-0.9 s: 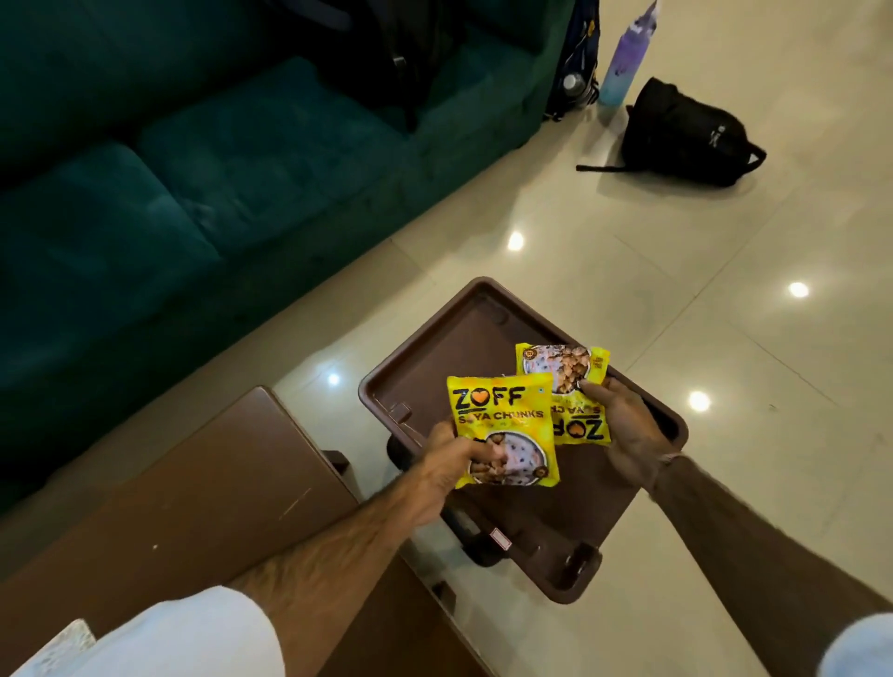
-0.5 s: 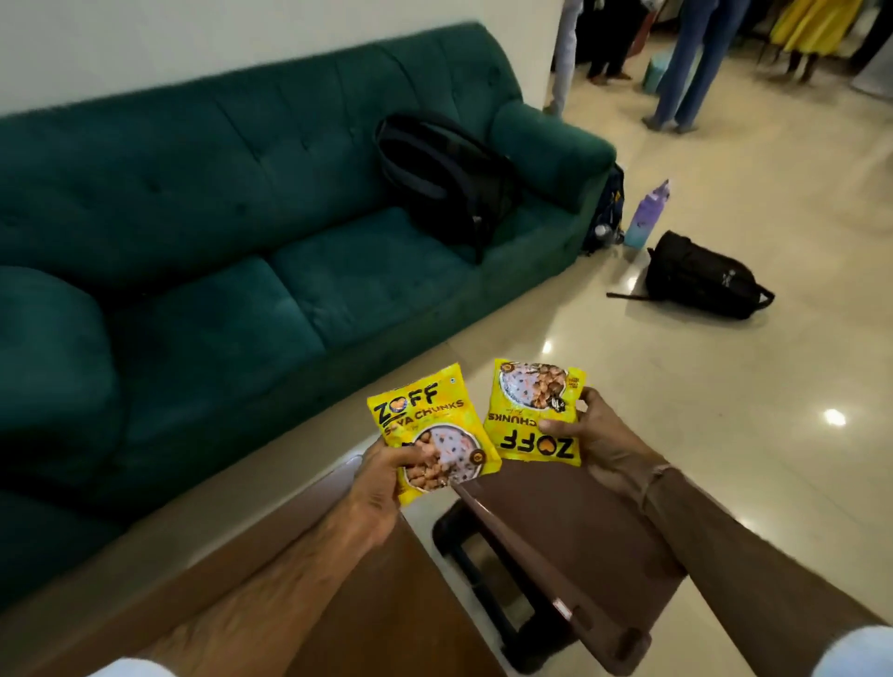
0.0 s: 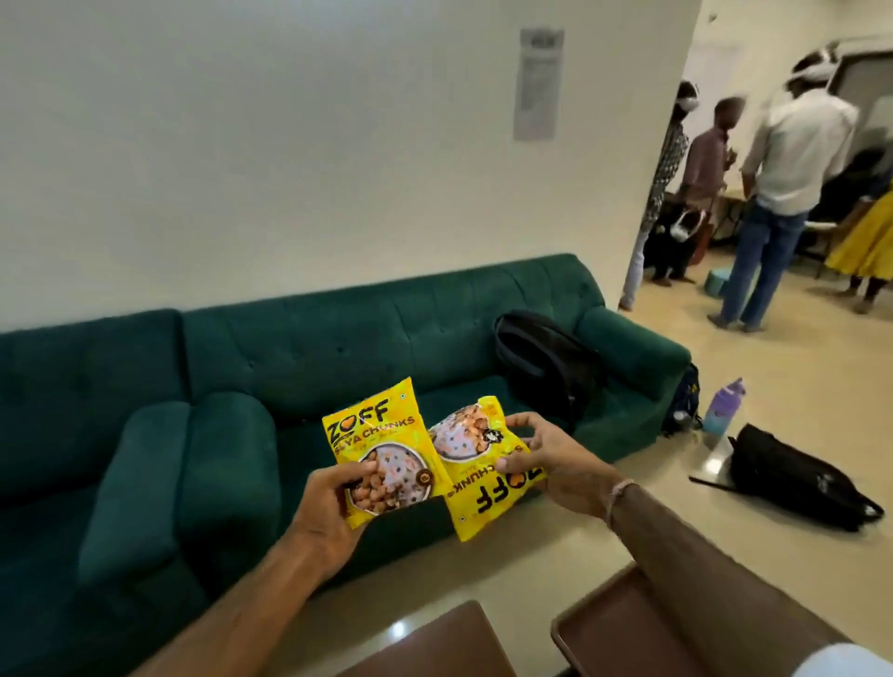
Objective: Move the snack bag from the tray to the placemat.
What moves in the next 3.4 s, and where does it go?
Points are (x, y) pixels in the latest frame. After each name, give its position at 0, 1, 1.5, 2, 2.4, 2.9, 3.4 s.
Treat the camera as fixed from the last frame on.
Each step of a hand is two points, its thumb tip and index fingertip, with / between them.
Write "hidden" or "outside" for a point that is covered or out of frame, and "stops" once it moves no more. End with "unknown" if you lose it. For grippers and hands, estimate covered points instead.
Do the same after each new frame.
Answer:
yellow ZOFF soya chunks bag: (385, 452) outside outside outside outside outside outside
yellow ZOFF soya chunks bag: (484, 463) outside outside outside outside outside outside
left hand: (376, 476)/(395, 462) outside outside outside outside outside outside
right hand: (496, 475)/(498, 434) outside (5, 432)/outside outside/(192, 647) outside outside outside

